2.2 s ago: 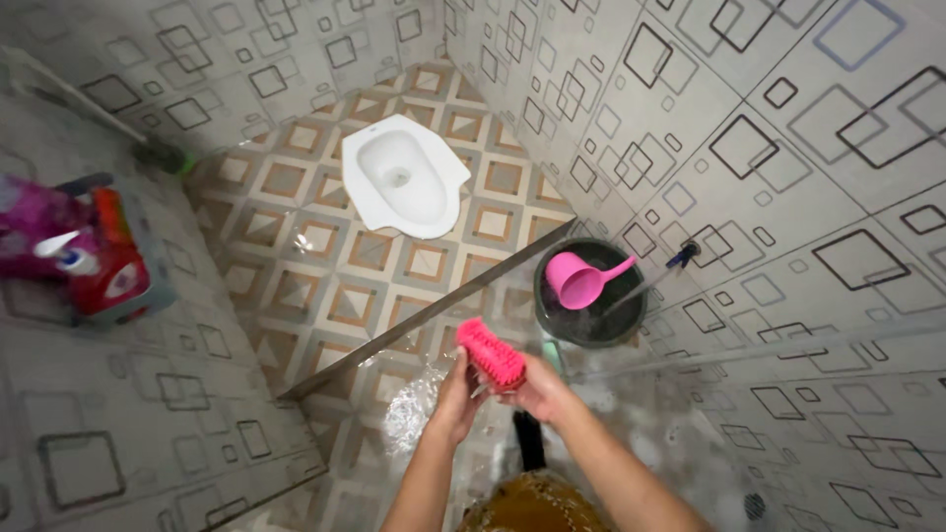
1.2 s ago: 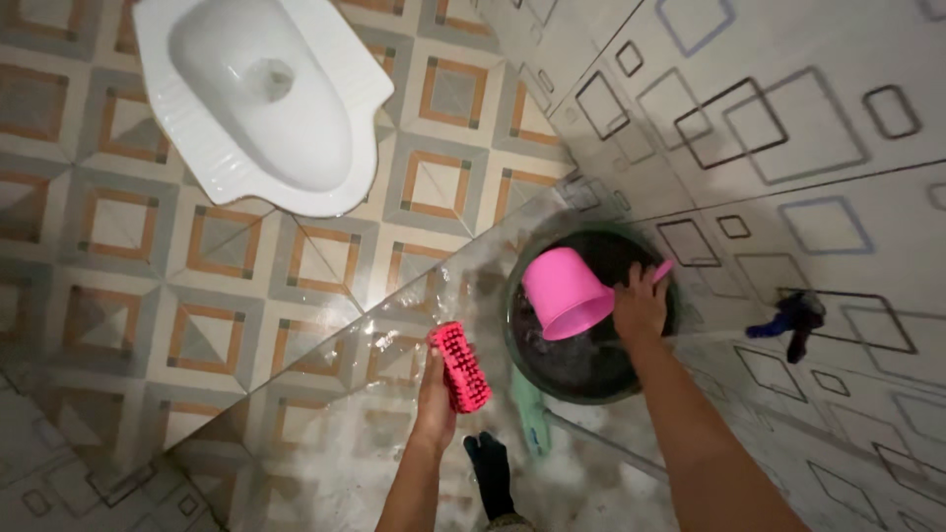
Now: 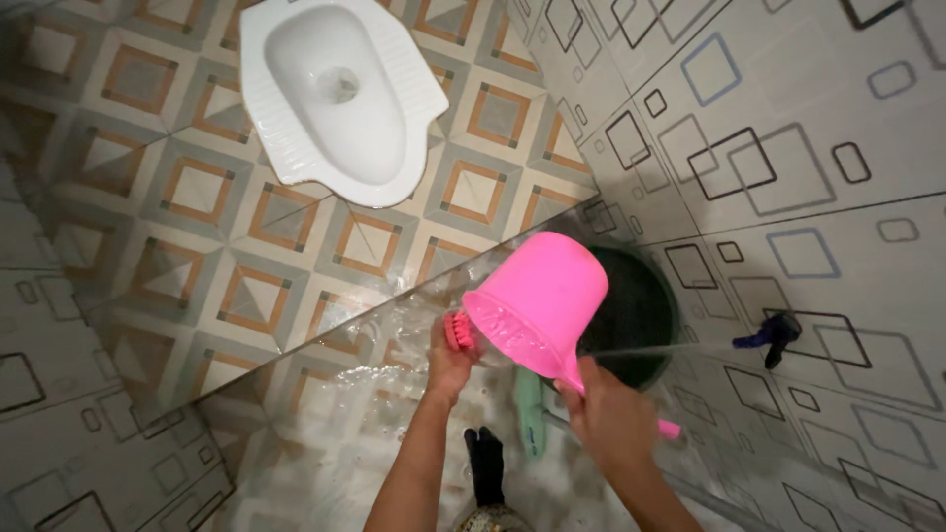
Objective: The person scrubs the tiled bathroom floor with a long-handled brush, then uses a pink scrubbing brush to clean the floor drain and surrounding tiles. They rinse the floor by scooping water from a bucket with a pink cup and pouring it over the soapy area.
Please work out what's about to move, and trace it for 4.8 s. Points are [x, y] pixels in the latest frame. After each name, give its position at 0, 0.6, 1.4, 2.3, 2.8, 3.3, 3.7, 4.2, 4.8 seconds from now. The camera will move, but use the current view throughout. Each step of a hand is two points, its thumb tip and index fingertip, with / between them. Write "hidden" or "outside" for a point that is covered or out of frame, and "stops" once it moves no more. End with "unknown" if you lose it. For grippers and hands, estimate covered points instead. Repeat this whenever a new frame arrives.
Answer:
pink scrubbing brush: [461, 331] [416, 369] [244, 514] outside hidden outside outside stops
pink plastic scoop cup with handle: [538, 303] [585, 341] [579, 362] stops
left hand: [476, 348]/[463, 320] [433, 367]/[410, 334] [318, 475]/[269, 410] outside outside outside outside outside [298, 526]/[300, 478]
right hand: [560, 382]/[583, 376] [573, 355]/[570, 356] [365, 412]/[373, 369] outside outside outside outside outside [532, 505]/[546, 482]

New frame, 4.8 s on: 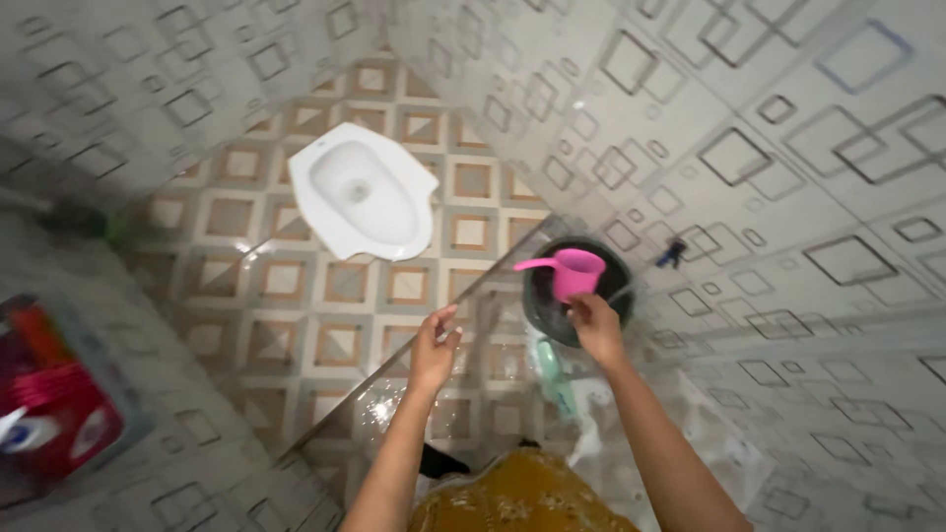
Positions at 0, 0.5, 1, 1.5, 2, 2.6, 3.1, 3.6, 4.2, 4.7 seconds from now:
pink plastic scoop cup with handle: [575, 275] [575, 275] [575, 275] [580, 265] [573, 282] [615, 334] [619, 486] outside outside outside
left hand: [458, 332]/[453, 310] [526, 325]/[522, 308] [523, 307]/[524, 288] [510, 309]/[513, 290] [522, 312]/[526, 292] [541, 332]/[545, 317] [537, 405]/[545, 384] [525, 473]/[535, 450] outside outside
right hand: [571, 311]/[574, 298] [610, 339]/[608, 327] [548, 302]/[546, 303] [552, 288]/[557, 292] [559, 332]/[560, 332] [569, 403]/[577, 389] [566, 530]/[573, 510] outside outside outside

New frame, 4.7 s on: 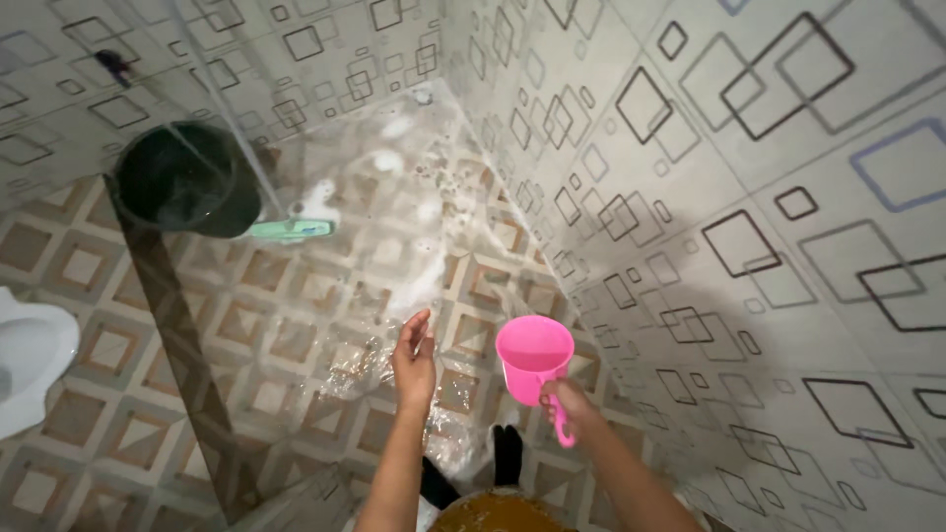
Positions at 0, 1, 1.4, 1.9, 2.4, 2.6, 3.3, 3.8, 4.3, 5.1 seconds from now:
pink plastic scoop cup with handle: [535, 359] [579, 273] [563, 277] [507, 263] [558, 159] [545, 208] [357, 255] [273, 242] [223, 202] [224, 219]
left hand: [430, 336]/[425, 313] [479, 321]/[474, 297] [454, 322]/[448, 298] [416, 340]/[406, 315] [353, 365]/[339, 339] [301, 375]/[285, 351] [160, 369]/[143, 347] [127, 318]/[110, 300] [137, 291]/[118, 280] [171, 279]/[153, 269]
right hand: [544, 393]/[546, 395] [563, 267]/[563, 266] [563, 294]/[557, 292] [469, 305]/[464, 298] [507, 244]/[523, 218] [524, 262]/[527, 249] [371, 294]/[374, 286] [300, 275]/[300, 273] [240, 234]/[237, 210] [247, 236]/[242, 230]

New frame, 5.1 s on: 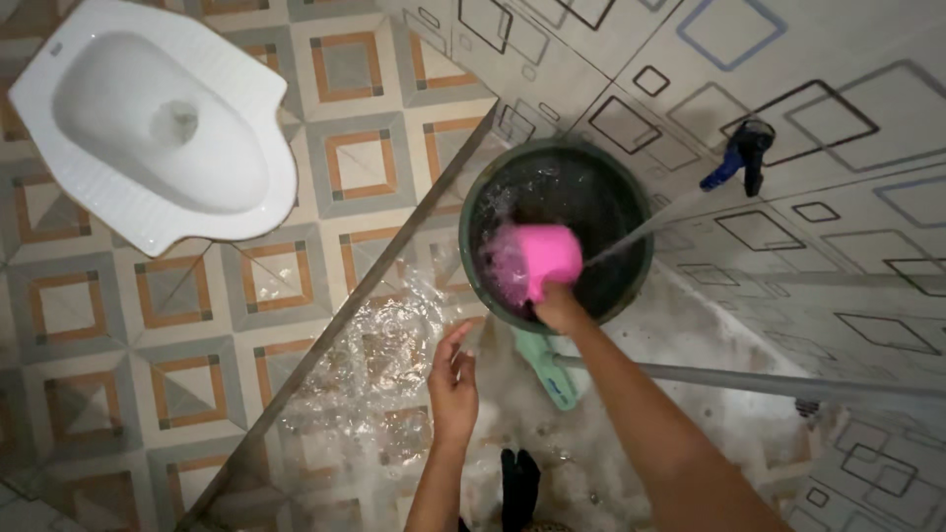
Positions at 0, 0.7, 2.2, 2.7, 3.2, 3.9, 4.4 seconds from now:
pink plastic scoop cup with handle: [538, 260] [594, 193] outside outside outside outside outside
left hand: [469, 362]/[465, 327] [473, 321]/[467, 287] outside outside outside outside outside
right hand: [536, 303]/[536, 286] [566, 257]/[576, 241] outside outside outside outside outside

